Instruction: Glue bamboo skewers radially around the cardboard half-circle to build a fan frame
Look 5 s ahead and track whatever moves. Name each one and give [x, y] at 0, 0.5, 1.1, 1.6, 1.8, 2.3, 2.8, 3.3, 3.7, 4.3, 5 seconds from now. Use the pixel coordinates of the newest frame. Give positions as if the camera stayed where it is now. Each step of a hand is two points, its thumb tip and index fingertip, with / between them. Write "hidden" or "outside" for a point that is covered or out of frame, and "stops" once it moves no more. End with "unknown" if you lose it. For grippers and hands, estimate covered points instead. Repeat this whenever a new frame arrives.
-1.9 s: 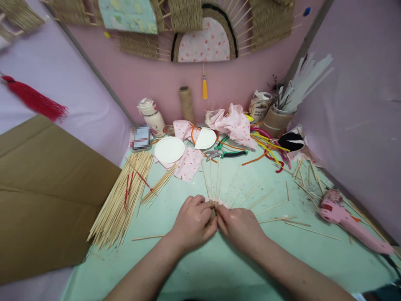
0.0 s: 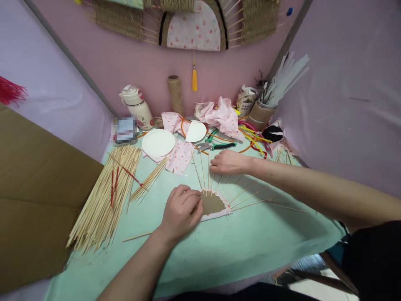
pink hot glue gun: [319, 196] [319, 196] [309, 186] [329, 186] [325, 176] [248, 194] [236, 196] [236, 197] [236, 197] [237, 197] [236, 193]
bamboo skewer: [212, 174] [219, 181] [192, 175] [189, 174] [187, 174] [182, 174] stops
left hand: [199, 200]/[202, 204] [211, 194]/[211, 189] [203, 186]/[203, 188] [198, 182]/[198, 185] [196, 181]/[197, 184] [192, 180]/[194, 186] stops
right hand: [215, 167]/[216, 169] [223, 173]/[225, 177] [299, 187]/[304, 186] [324, 192]/[323, 187] [322, 189]/[313, 186] [253, 201]/[254, 215] [243, 201]/[248, 216] [242, 201]/[250, 216] [242, 202]/[248, 216] [242, 202]/[251, 219] [241, 198]/[248, 210]

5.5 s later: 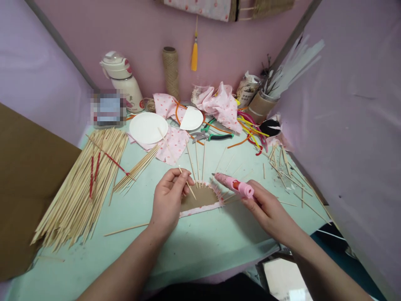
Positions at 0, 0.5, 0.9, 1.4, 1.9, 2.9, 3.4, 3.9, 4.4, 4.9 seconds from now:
pink hot glue gun: [237, 186] [289, 182] [290, 173] stops
bamboo skewer: [177, 164] [190, 170] [220, 170] [220, 157] [214, 161] [209, 163] [210, 164] [203, 163] stops
left hand: [186, 171]/[188, 177] [195, 176]/[195, 177] [215, 200]/[213, 200] [207, 194]/[210, 197] [218, 212]/[218, 210] [213, 210]/[215, 209] stops
right hand: [241, 195]/[234, 191] [288, 185]/[292, 179] [243, 190]/[236, 182] [216, 149]/[222, 149] [207, 158]/[215, 158] [203, 162]/[213, 161] [210, 156]/[217, 158] [209, 166]/[208, 167] [211, 164]/[214, 168] [205, 177]/[212, 172]

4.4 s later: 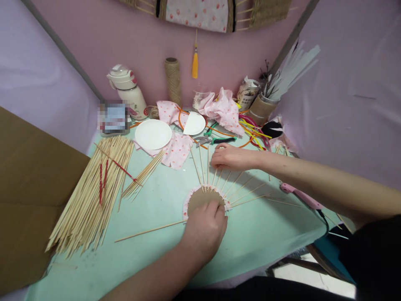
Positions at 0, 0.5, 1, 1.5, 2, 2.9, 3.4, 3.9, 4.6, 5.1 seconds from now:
right hand: [216, 167]/[219, 171] [210, 180]/[217, 175] stops

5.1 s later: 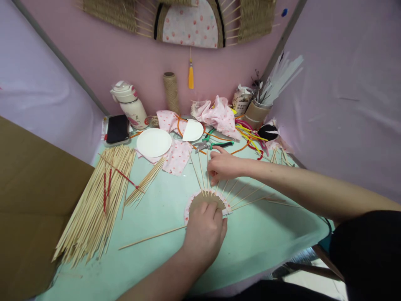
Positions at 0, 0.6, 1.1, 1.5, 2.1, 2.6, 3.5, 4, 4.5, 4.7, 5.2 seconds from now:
green-handled pliers: [211, 142] [211, 142] [211, 142] [211, 142] [211, 142] [211, 142] [211, 142] [211, 142] [213, 143] [217, 144] [221, 146]
left hand: [222, 215]/[221, 216] [222, 215]/[221, 217] [221, 215]/[222, 216] [221, 215]/[221, 217] [224, 215]/[227, 214] [238, 227]/[239, 224] [208, 177]/[209, 178] [215, 162]/[211, 162] stops
right hand: [211, 183]/[216, 178] [211, 184]/[216, 178] [211, 183]/[214, 176] [231, 146]/[233, 147] [248, 162]/[247, 164] [272, 171]/[270, 173] [235, 147]/[231, 146] [225, 145]/[220, 143] [226, 145]/[222, 145] [231, 145]/[228, 146] [236, 146]/[233, 148]

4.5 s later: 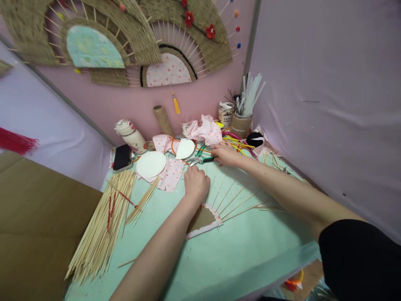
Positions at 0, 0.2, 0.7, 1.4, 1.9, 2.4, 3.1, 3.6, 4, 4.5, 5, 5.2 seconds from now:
green-handled pliers: [202, 158] [206, 159] [210, 160] [210, 161] stops
left hand: [203, 175]/[203, 176] [203, 175]/[203, 176] [203, 175]/[202, 176] [197, 181]/[195, 186] [202, 192]/[201, 193] [201, 192]/[200, 192] [229, 241]/[225, 242] [231, 235]/[232, 241] [229, 237]/[233, 244] [230, 237]/[234, 245] [232, 238]/[234, 244] [233, 245]/[236, 251]
right hand: [216, 158]/[213, 158] [220, 157]/[218, 159] [225, 158]/[223, 160] [227, 160]/[222, 158] [221, 162]/[219, 163] [220, 163]/[219, 163] [225, 171]/[223, 169] [227, 171]/[225, 173] [219, 171]/[218, 172] [214, 177]/[219, 178] [211, 183]/[217, 183] [216, 181]/[218, 182]

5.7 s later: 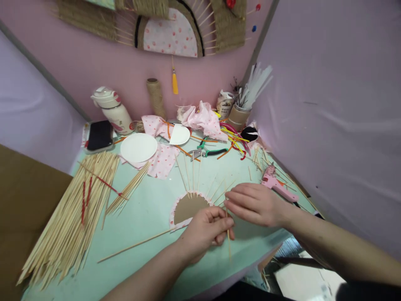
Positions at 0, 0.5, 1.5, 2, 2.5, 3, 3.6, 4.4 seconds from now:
pink hot glue gun: [277, 185] [272, 180] [237, 190] [224, 197] [222, 198] [222, 198] [223, 197] [223, 193]
bamboo skewer: [228, 232] [231, 223] [255, 240] [256, 232] stops
left hand: [237, 217]/[228, 226] [242, 230]/[232, 236] [250, 255]/[242, 256] [247, 250]/[241, 250] stops
right hand: [237, 207]/[226, 207] [273, 187]/[277, 183] [242, 196]/[246, 209] [229, 199]/[241, 216] [228, 199]/[236, 215] [227, 199]/[235, 215] [228, 199]/[236, 214] [227, 195]/[236, 210]

